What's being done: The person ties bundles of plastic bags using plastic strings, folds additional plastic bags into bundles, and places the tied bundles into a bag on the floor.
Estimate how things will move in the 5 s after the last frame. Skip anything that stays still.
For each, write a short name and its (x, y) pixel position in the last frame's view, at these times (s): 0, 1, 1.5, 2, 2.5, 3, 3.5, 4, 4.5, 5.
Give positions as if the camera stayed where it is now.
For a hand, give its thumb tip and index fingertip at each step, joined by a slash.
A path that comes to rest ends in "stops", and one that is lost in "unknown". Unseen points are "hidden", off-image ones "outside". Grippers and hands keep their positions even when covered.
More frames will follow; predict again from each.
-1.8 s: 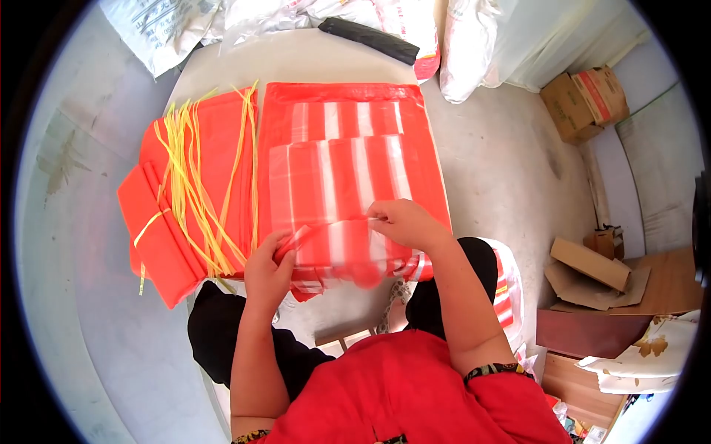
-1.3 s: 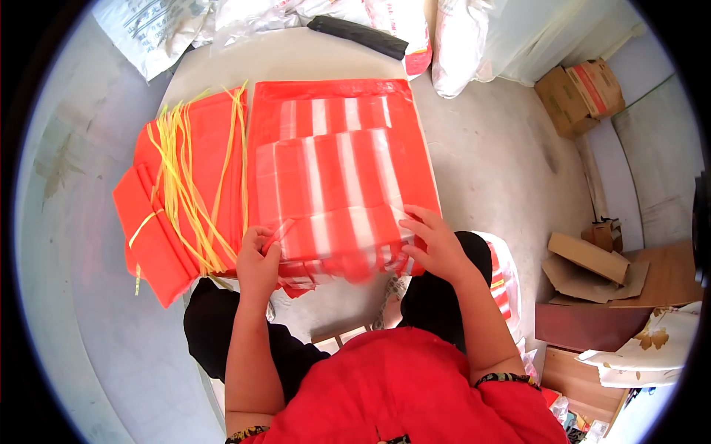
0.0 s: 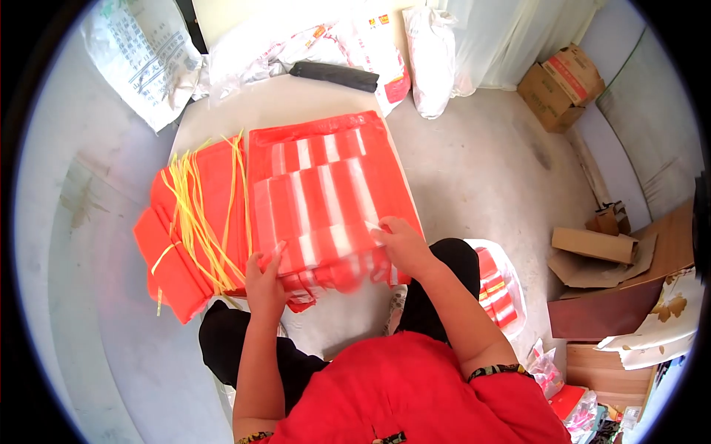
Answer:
red and white striped plastic bag bundle: (320, 219) (329, 230) (323, 231) (327, 233) (326, 243) (323, 219) (326, 215) (303, 226) (294, 224) (300, 220)
left hand: (271, 278)/(276, 255) (269, 238)/(269, 242) (274, 242)/(262, 238) (305, 264)/(302, 230) (288, 263)/(286, 243) (312, 235)/(315, 210) (290, 229)/(292, 212) (279, 266)/(271, 250) (290, 252)/(279, 216) (283, 253)/(290, 223)
right hand: (381, 241)/(377, 230) (388, 221)/(381, 211) (384, 225)/(385, 209) (358, 255)/(347, 220) (374, 246)/(366, 230) (334, 239)/(324, 207) (385, 218)/(367, 206) (334, 237)/(326, 221) (304, 257)/(296, 251) (304, 227)/(306, 221)

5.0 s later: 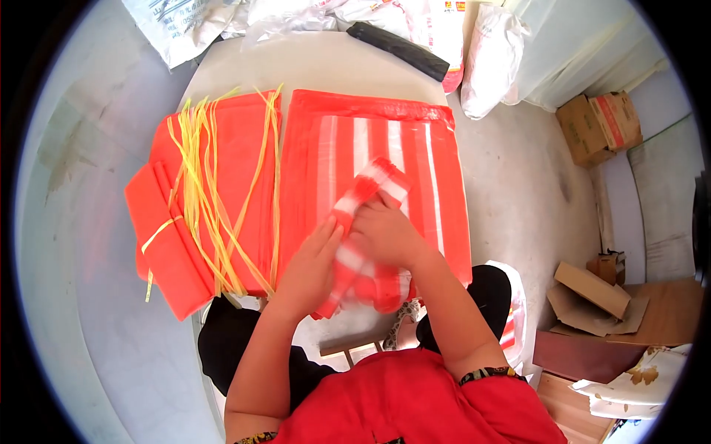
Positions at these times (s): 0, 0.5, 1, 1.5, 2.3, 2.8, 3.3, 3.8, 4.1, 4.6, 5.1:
red and white striped plastic bag bundle: (351, 225) (359, 234) (337, 228) (338, 237) (333, 237) (331, 248) (338, 251) (340, 266) (347, 261) (349, 251) (354, 253)
yellow plastic string: hidden hidden hidden hidden hidden (219, 246) (225, 246) (266, 253) (280, 238) (301, 244) (322, 249)
left hand: (323, 263)/(339, 228) (322, 266)/(341, 231) (337, 274)/(344, 238) (331, 281)/(334, 245) (334, 295)/(320, 254) (321, 306)/(321, 274) (251, 274)/(252, 263) (312, 273)/(333, 272) (331, 278)/(345, 274) (332, 268)/(317, 231) (337, 273)/(324, 241)
right hand: (353, 235)/(356, 227) (383, 221)/(395, 189) (324, 266)/(311, 228) (324, 216)/(321, 178) (346, 215)/(368, 176) (324, 256)/(352, 199) (333, 250)/(369, 191) (340, 258)/(368, 216) (351, 257)/(378, 215) (400, 258)/(399, 237) (400, 257)/(392, 255)

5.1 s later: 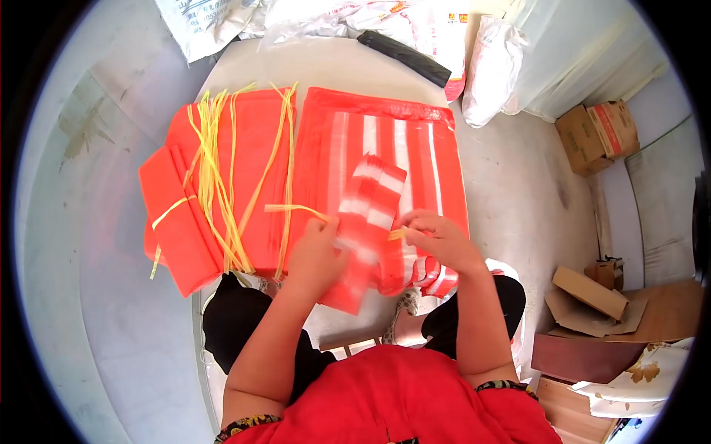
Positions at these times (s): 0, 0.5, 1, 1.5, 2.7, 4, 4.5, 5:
yellow plastic string: (333, 221) (339, 218) (346, 220) (359, 223) (359, 233) (371, 231) (362, 224) (355, 230)
left hand: (344, 250)/(333, 221) (323, 224)/(324, 209) (343, 249)/(348, 233) (351, 227)/(347, 224) (338, 229)/(325, 233) (353, 237)/(353, 230) (353, 231)/(348, 230) (347, 236)/(345, 232)
right hand: (405, 232)/(397, 232) (356, 228)/(346, 221) (347, 239)/(343, 227) (366, 234)/(367, 222) (383, 241)/(379, 227) (359, 236)/(361, 239) (362, 233)/(360, 220) (358, 236)/(357, 224)

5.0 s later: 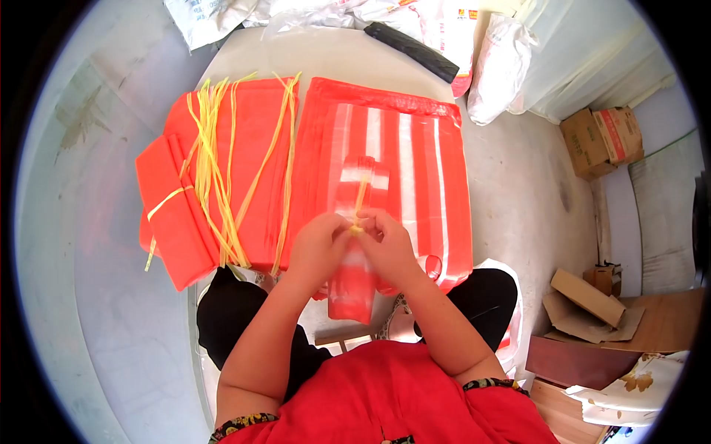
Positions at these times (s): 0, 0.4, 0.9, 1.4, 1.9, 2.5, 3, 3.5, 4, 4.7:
red and white striped plastic bag bundle: (357, 240) (358, 241) (358, 244) (335, 248) (469, 280) (576, 300) (504, 320) stops
yellow plastic string: (355, 228) (356, 231) (358, 239) (334, 242) (477, 277) (582, 308) (507, 319) stops
left hand: (346, 233)/(344, 228) (344, 231)/(343, 226) (341, 248)/(339, 229) (318, 231)/(330, 224) (370, 235)/(361, 210) (363, 239)/(364, 207) (368, 240)/(367, 209) (373, 239)/(366, 209) (371, 238)/(366, 208) (366, 243)/(365, 211)
right hand: (358, 233)/(357, 221) (359, 236)/(363, 220) (368, 255)/(376, 218) (349, 269)/(361, 222) (466, 302)/(462, 262) (558, 323)/(565, 295) (492, 349)/(493, 334) (494, 339)/(501, 326) (478, 342)/(478, 335) (472, 346)/(471, 343)

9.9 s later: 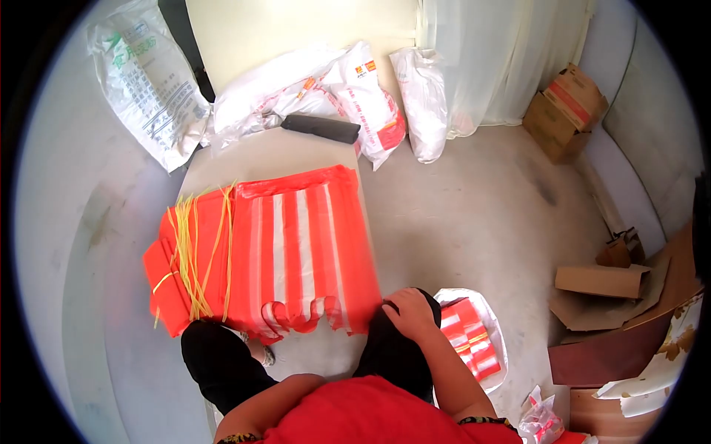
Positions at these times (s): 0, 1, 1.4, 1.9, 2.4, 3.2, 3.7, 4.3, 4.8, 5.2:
left hand: (333, 388)/(333, 383) (326, 386)/(327, 383) (314, 386)/(316, 377) (311, 384)/(314, 374) (307, 381)/(313, 374) (312, 382)/(312, 372) (313, 381)/(312, 372) (316, 384)/(320, 378) (320, 380)/(321, 381) (321, 383)/(324, 383)
right hand: (385, 308)/(388, 302) (384, 298)/(389, 295) (358, 304)/(355, 299) (308, 314)/(299, 298) (303, 299)/(304, 299) (298, 321)/(295, 310) (330, 369)/(331, 360) (340, 376)/(337, 365) (340, 377)/(339, 367) (332, 378)/(332, 368)

